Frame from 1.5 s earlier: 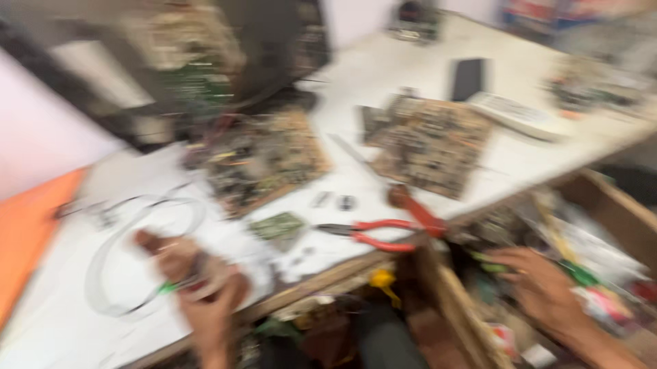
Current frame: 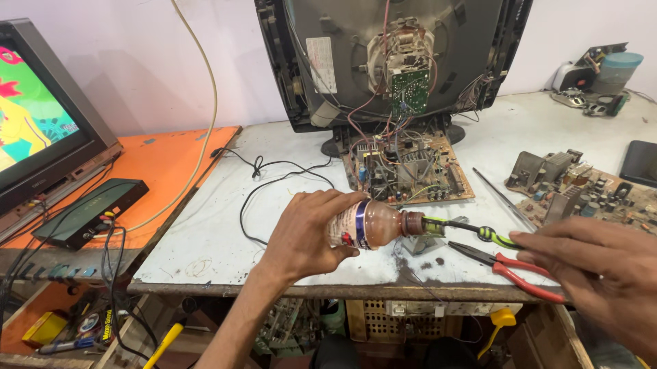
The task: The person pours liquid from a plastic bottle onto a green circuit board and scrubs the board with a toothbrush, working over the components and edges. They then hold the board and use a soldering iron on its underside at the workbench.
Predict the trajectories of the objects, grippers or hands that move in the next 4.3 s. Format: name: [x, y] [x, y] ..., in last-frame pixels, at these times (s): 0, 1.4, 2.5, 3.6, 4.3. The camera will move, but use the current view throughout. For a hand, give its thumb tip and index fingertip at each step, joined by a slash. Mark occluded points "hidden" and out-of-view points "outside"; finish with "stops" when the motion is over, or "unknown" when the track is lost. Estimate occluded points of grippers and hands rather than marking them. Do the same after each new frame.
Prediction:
plastic bottle with label: [368, 224] [377, 213] [378, 213] [338, 207] [268, 194]
green and black toothbrush: [480, 233] [456, 231] [454, 232] [460, 204] [470, 233]
left hand: [354, 255]/[363, 197] [345, 243]/[378, 187] [347, 238]/[382, 191] [332, 240]/[335, 195] [291, 206]/[265, 192]
right hand: [542, 258]/[519, 237] [496, 262]/[470, 237] [504, 252]/[474, 236] [508, 212]/[499, 208] [510, 245]/[506, 242]

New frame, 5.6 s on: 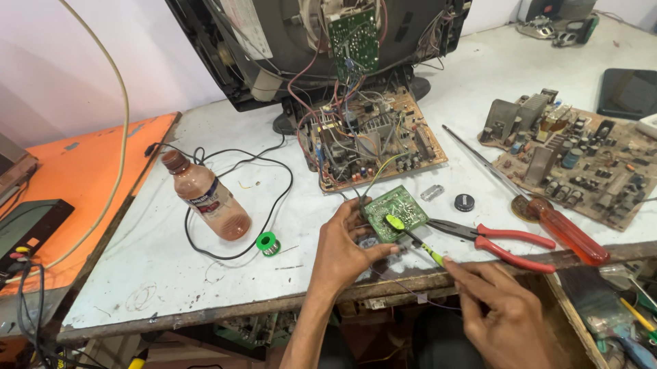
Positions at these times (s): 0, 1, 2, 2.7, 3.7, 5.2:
green and black toothbrush: [428, 249] [441, 242] [402, 258] [442, 263] [416, 270] [404, 263]
left hand: [399, 251]/[367, 199] [398, 248]/[363, 200] [397, 251]/[366, 200] [394, 252]/[368, 200] [395, 253]/[375, 199] [397, 255]/[380, 203]
right hand: [462, 294]/[447, 263] [463, 294]/[445, 261] [441, 296]/[425, 261] [464, 315]/[448, 279] [450, 318]/[430, 279] [435, 304]/[419, 268]

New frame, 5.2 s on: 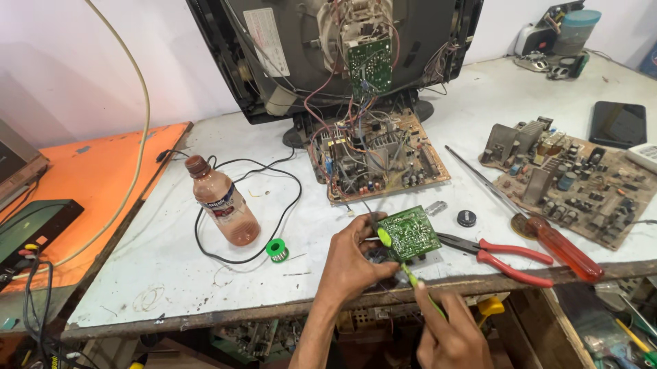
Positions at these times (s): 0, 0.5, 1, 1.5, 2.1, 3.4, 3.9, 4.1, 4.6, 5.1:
green and black toothbrush: [409, 274] [438, 254] [446, 255] [454, 278] [443, 268] [433, 267] [412, 273] [439, 255] [409, 262] [431, 258]
right hand: [438, 315]/[423, 279] [454, 304]/[443, 268] [468, 298]/[460, 271] [473, 311]/[465, 284] [456, 322]/[447, 287] [453, 322]/[439, 283] [445, 314]/[430, 276] [454, 307]/[440, 271] [436, 304]/[423, 266] [451, 304]/[440, 271]

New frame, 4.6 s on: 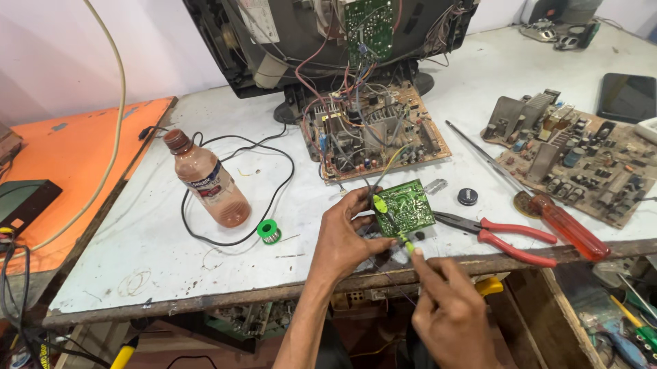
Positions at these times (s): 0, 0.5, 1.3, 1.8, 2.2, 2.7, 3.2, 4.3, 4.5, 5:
plastic bottle with label: [207, 180] [207, 180] [207, 180] [207, 180] [207, 180] [207, 180] [207, 180] [229, 178] stops
green and black toothbrush: [407, 243] [428, 239] [463, 264] [421, 268] [446, 234] [428, 225] [395, 236] [388, 244] stops
small green circuit board: [403, 208] [403, 207] [397, 203] [387, 205] stops
black bottle cap: [467, 197] [467, 197] [467, 197] [467, 197] [467, 197] [467, 197] [467, 197] [234, 126] [196, 131] [205, 133]
left hand: [398, 242]/[380, 189] [397, 241]/[377, 189] [390, 236]/[368, 181] [388, 235]/[366, 182] [337, 230]/[300, 186] [330, 238]/[335, 225] [325, 244]/[310, 216] [262, 196]/[227, 180] [260, 199]/[226, 179] [262, 201]/[232, 180]
right hand: [433, 285]/[421, 247] [448, 285]/[438, 252] [458, 292]/[462, 264] [432, 296]/[432, 270] [460, 261]/[457, 238] [446, 251]/[438, 228] [425, 253]/[405, 233] [247, 143]/[222, 119] [203, 138]/[172, 128] [189, 153]/[207, 131]

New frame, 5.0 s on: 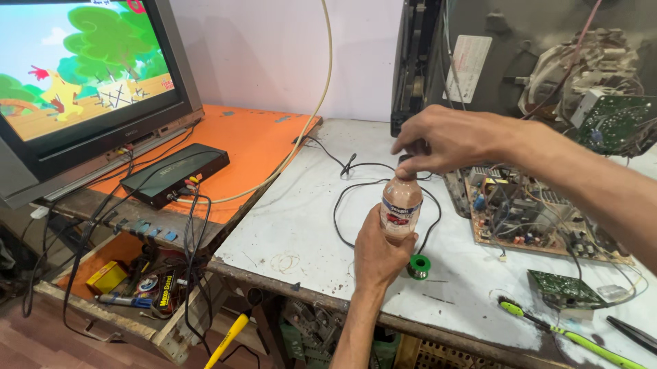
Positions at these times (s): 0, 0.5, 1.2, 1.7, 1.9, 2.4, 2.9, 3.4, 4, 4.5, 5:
green and black toothbrush: [567, 334] [567, 334] [567, 334] [567, 334] [567, 334] [567, 334] outside outside outside outside outside
small green circuit board: [565, 290] [565, 290] [565, 290] [565, 290] [565, 290] [565, 290] [570, 290] [558, 297] [614, 342] outside [583, 359]
left hand: [416, 236]/[392, 207] [417, 236]/[392, 206] [414, 238]/[392, 207] [413, 241]/[393, 210] [410, 237]/[389, 211] [405, 231]/[362, 199] [609, 320]/[534, 260] [567, 320]/[558, 287] [600, 366]/[550, 251] outside/[567, 261] [543, 343]/[535, 318]
right hand: [394, 175]/[404, 160] [396, 172]/[421, 163] [382, 175]/[423, 159] [381, 156]/[411, 164] [375, 154]/[406, 162] [593, 357]/[606, 341] outside outside outside outside outside

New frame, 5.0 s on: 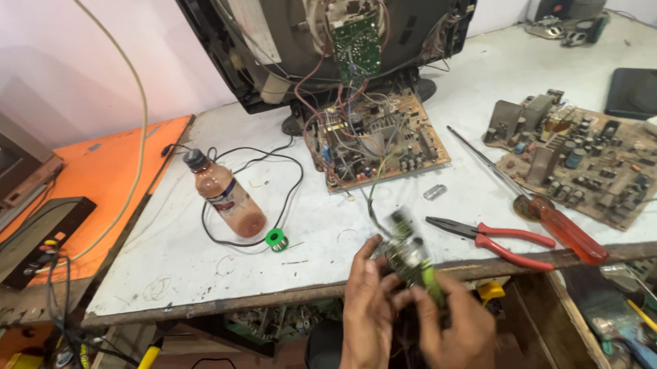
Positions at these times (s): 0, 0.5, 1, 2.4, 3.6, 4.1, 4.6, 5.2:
green and black toothbrush: [425, 269] [383, 304] [463, 322] [422, 319] [419, 307] [438, 309] [427, 273] [428, 271]
small green circuit board: [408, 261] [397, 267] [388, 269] [400, 260] [400, 260] [403, 259] [416, 252] [421, 251]
left hand: [369, 265]/[377, 241] [365, 245]/[407, 235] [355, 251]/[390, 227] [366, 250]/[389, 226] [366, 254]/[392, 227] [360, 255]/[392, 226] [387, 255]/[405, 220] [395, 254]/[413, 218]
right hand: [420, 288]/[434, 271] [409, 337]/[409, 298] [474, 366]/[479, 331] outside/[436, 343] [453, 361]/[436, 321] [468, 355]/[459, 319] [453, 336]/[442, 295] [455, 338]/[441, 290]

